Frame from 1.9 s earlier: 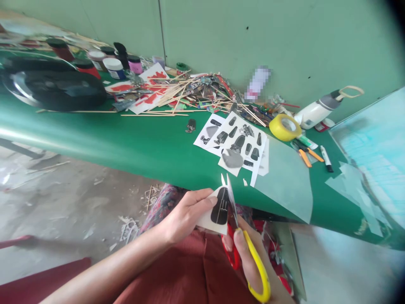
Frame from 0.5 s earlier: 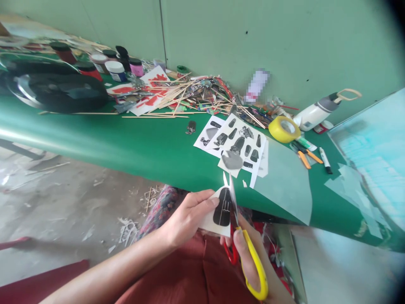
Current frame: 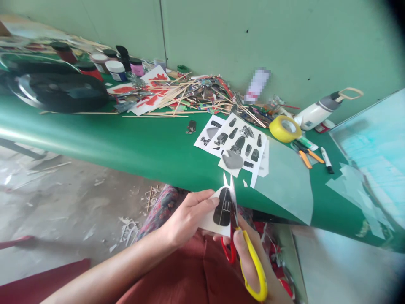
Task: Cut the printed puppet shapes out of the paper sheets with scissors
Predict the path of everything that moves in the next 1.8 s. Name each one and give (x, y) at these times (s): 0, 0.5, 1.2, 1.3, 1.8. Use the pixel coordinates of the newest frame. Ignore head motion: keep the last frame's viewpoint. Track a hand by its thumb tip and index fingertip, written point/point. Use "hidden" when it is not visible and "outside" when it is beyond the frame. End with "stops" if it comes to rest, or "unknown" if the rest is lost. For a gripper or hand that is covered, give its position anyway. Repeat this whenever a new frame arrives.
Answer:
left hand: (219, 198)/(219, 207) (224, 199)/(223, 216) (222, 198)/(221, 213) stops
right hand: (234, 229)/(222, 218) (237, 230)/(224, 236) (236, 230)/(221, 231) (236, 230)/(221, 234) (236, 229)/(228, 244)

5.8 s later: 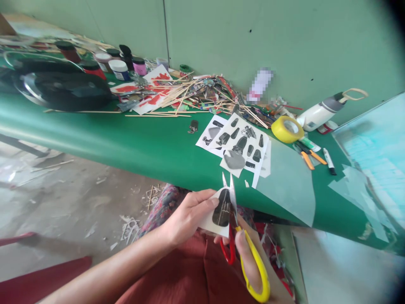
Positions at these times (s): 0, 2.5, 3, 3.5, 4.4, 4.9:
scissors with red and yellow handles: hidden (245, 230) (240, 228) (241, 228) (242, 225) (235, 217)
small paper piece with one black printed shape: (218, 213) (211, 216) (214, 213) (213, 213) (212, 211) (208, 204)
left hand: (222, 199)/(222, 211) (218, 202)/(225, 207) (218, 200)/(220, 209) (218, 200)/(217, 212) (218, 198)/(217, 209) (218, 190)/(216, 195)

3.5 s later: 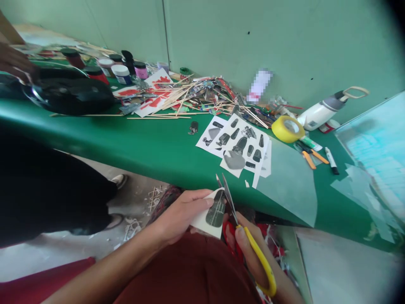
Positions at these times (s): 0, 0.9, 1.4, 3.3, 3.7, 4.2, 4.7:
scissors with red and yellow handles: (240, 227) (240, 224) (234, 216) (235, 230) (234, 229) (232, 228) (254, 223)
small paper piece with one black printed shape: (212, 213) (210, 210) (206, 203) (199, 221) (197, 220) (195, 217) (194, 212)
left hand: (216, 200)/(217, 212) (216, 197)/(215, 208) (216, 190)/(214, 195) (220, 194)/(209, 203) (217, 193)/(210, 200) (215, 191)/(206, 199) (215, 190)/(208, 197)
right hand: (236, 226)/(222, 223) (237, 222)/(223, 220) (227, 216)/(217, 217) (231, 232)/(215, 223) (229, 230)/(215, 223) (226, 229)/(216, 221) (243, 220)/(237, 208)

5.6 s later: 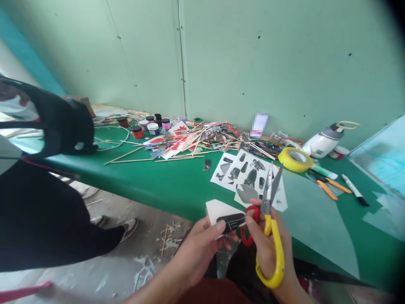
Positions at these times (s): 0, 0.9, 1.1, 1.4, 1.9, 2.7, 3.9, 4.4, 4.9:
scissors with red and yellow handles: (267, 219) (269, 233) (275, 240) (276, 243) (269, 235) (254, 256) hidden (258, 259) (257, 258)
small paper piece with one black printed shape: (225, 218) (225, 224) (230, 228) (232, 226) (218, 202) (221, 209) stops
left hand: (223, 222)/(234, 222) (240, 233)/(245, 233) (237, 238)/(245, 232) (243, 232)/(246, 233) (229, 205)/(229, 206) (230, 212)/(232, 212) (235, 214)/(236, 214) stops
right hand: (247, 215)/(251, 205) (248, 224)/(253, 214) (252, 229)/(257, 219) (255, 230)/(262, 223) (254, 229)/(251, 227) (252, 256)/(239, 250) unknown

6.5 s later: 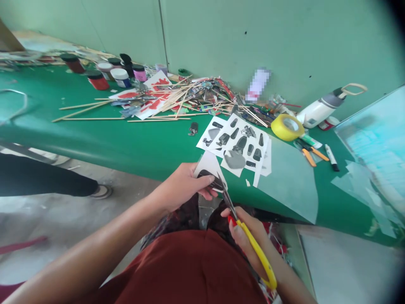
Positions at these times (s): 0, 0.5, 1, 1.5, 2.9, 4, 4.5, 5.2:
scissors with red and yellow handles: (239, 223) (241, 224) (239, 222) (254, 192) (261, 190) (246, 213) stops
small paper piece with one black printed shape: (211, 172) (211, 173) (205, 168) (215, 183) (216, 180) (216, 183) stops
left hand: (220, 179)/(219, 183) (222, 179)/(220, 180) (213, 173)/(210, 173) (221, 184)/(220, 181) (224, 182)/(223, 176) (227, 181)/(226, 177) (226, 182)/(226, 178) (225, 184)/(226, 181)
right hand: (232, 222)/(223, 220) (234, 224)/(226, 222) (228, 229)/(225, 220) (232, 191)/(239, 180) (243, 189)/(242, 177) (240, 211)/(227, 200) (240, 209)/(228, 208) (237, 213)/(227, 199)

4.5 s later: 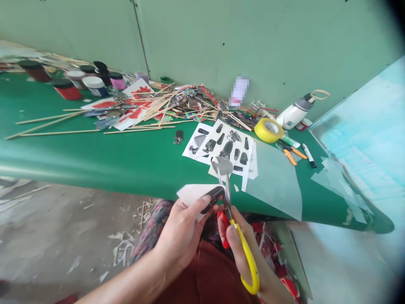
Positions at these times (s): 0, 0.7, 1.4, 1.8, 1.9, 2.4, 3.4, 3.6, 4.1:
right hand: (228, 222)/(217, 221) (226, 226)/(216, 210) (224, 230)/(218, 214) (225, 232)/(219, 215) (226, 230)/(219, 215) (228, 230)/(217, 214) (225, 230)/(217, 215) stops

